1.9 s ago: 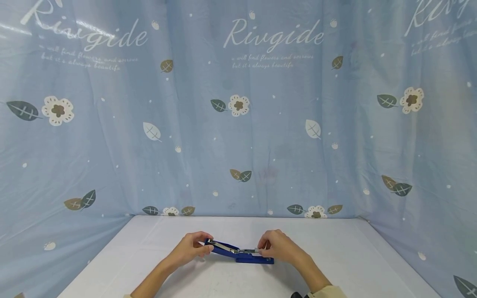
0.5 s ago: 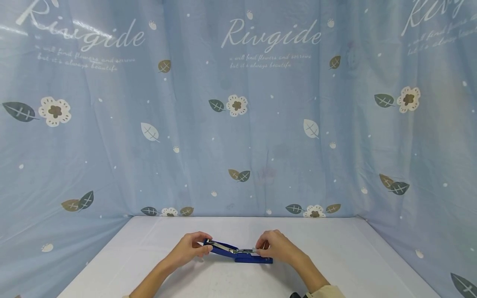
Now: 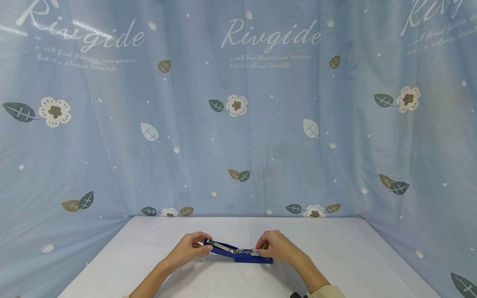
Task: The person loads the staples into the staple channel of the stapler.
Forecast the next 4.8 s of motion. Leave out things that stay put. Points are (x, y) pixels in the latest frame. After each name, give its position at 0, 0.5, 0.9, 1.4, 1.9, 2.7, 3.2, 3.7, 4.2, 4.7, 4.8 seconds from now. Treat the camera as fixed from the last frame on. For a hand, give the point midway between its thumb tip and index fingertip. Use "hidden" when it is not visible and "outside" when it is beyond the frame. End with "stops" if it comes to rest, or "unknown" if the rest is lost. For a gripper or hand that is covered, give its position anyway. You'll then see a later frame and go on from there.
right hand: (256, 254) (256, 255) (255, 255) (258, 254) (264, 256) (269, 260) stops

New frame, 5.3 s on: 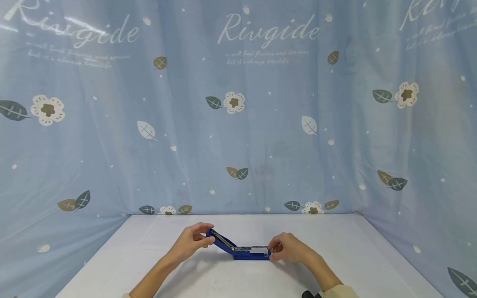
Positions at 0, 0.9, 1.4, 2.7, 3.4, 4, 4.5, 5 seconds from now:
blue stapler: (238, 252) (242, 253) (243, 252) (248, 251) (251, 250) stops
left hand: (211, 236) (226, 229) (232, 229) (250, 232) (258, 237) (259, 242) (259, 245) (257, 246)

